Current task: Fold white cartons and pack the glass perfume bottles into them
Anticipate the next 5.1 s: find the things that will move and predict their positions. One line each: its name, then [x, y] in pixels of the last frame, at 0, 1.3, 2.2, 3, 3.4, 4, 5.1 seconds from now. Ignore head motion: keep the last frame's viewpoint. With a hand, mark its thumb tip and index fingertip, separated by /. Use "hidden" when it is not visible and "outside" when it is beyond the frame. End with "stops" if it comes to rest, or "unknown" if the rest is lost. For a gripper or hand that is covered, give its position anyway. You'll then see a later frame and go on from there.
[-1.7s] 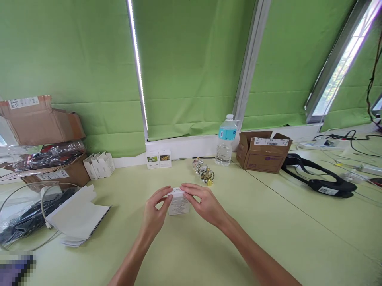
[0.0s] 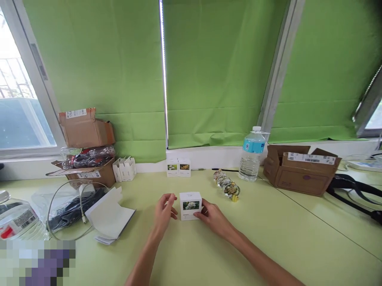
white carton with white flower picture: [190, 206] [172, 170] stops
white carton with yellow flower picture: [131, 168] [131, 168] [147, 177] [191, 190] stops
white cardboard liner: [110, 214] [110, 214] [110, 214] [110, 214] [110, 214] [117, 213] [147, 199]
right hand: [197, 213]/[193, 204] [128, 186]/[129, 180] [147, 177]/[145, 177] [179, 201]/[179, 208] [187, 235]/[187, 241] [187, 238]/[187, 244] [188, 239]/[185, 240]

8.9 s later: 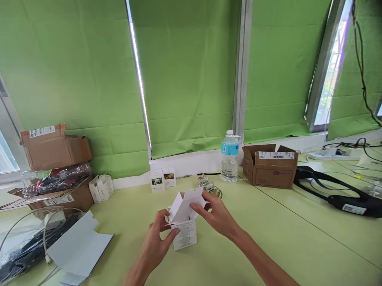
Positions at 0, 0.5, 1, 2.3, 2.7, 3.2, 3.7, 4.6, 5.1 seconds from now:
white carton with yellow flower picture: [184, 234] [185, 233] [185, 233] [184, 227] [159, 208] stops
white cardboard liner: [186, 207] [185, 209] [184, 208] [182, 213] hidden hidden hidden hidden hidden
round glass perfume bottle: [215, 194] [215, 194] [215, 194] [215, 194] [215, 194] [215, 196] [220, 202] [186, 229] [187, 230]
left hand: [177, 229]/[171, 217] [177, 229]/[175, 219] [178, 229]/[173, 215] [181, 239]/[180, 225] [159, 220]/[155, 213] [158, 216]/[147, 206] [164, 223]/[162, 213] [184, 238]/[184, 226] [183, 237]/[183, 226]
right hand: [193, 204]/[192, 201] [197, 201]/[191, 196] [195, 202]/[190, 204] [190, 214]/[185, 212] [225, 190]/[220, 183] [223, 199]/[217, 189] [227, 206]/[221, 200] [199, 228]/[189, 221] [227, 222]/[223, 219]

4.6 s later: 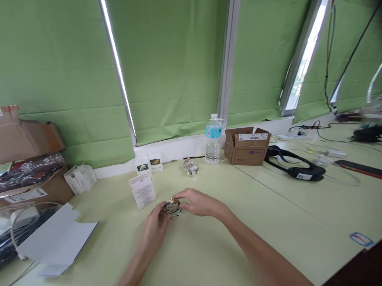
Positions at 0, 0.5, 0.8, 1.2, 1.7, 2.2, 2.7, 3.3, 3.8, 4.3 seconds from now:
gold bottle cap: [200, 200] [200, 200] [200, 200] [200, 200] [200, 200] [200, 200] [200, 200] [200, 200] [196, 196] [193, 193]
small gold spray nozzle: hidden [204, 194] [194, 187] [170, 197] stops
right hand: [184, 205]/[174, 201] [208, 198]/[206, 196] [196, 188]/[195, 191] [172, 198]/[170, 199] [171, 198]/[167, 200] [172, 200]/[172, 207] [174, 202]/[173, 208] [174, 201]/[172, 206] [185, 185]/[182, 189] [195, 196]/[192, 197]

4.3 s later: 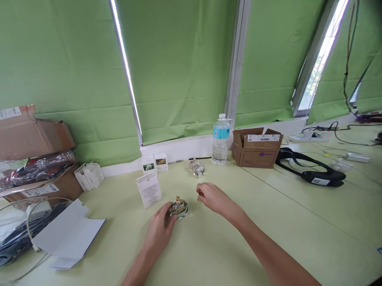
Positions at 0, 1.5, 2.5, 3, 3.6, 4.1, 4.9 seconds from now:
white carton with yellow flower picture: [149, 190] [149, 190] [150, 191] [157, 197] [171, 204] stops
round glass perfume bottle: [178, 209] [177, 210] [176, 211] [170, 195] [170, 195] [173, 201] [174, 205]
gold bottle cap: [200, 194] [177, 200] [176, 201] [185, 188] [184, 190] [176, 198] [177, 205]
left hand: [174, 216]/[175, 205] [174, 216]/[175, 205] [145, 194]/[142, 184] [152, 199]/[156, 196] [165, 207]/[167, 203] [168, 210]/[169, 197] [169, 211]/[171, 199]
right hand: [202, 197]/[199, 198] [179, 208]/[177, 203] [178, 211]/[181, 210] [178, 198]/[178, 191] [180, 198]/[177, 188] [179, 207]/[173, 197] [175, 212]/[174, 206]

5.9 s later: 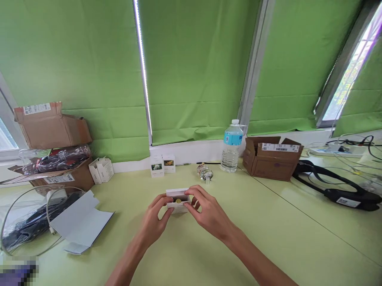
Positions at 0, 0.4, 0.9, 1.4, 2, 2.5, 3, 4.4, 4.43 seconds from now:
left hand: [172, 208]/[175, 203] [173, 204]/[176, 200] [173, 203]/[171, 198] [177, 213]/[174, 196] [173, 209]/[172, 196] [168, 203]/[173, 200] [168, 204]/[173, 201] [171, 211]/[168, 198] [172, 211]/[168, 197]
right hand: [188, 204]/[184, 197] [187, 206]/[180, 203] [188, 202]/[182, 187] [185, 206]/[177, 194] [186, 203]/[178, 195] [189, 200]/[180, 194] [189, 200]/[180, 195] [184, 212]/[182, 201] [184, 212]/[182, 202]

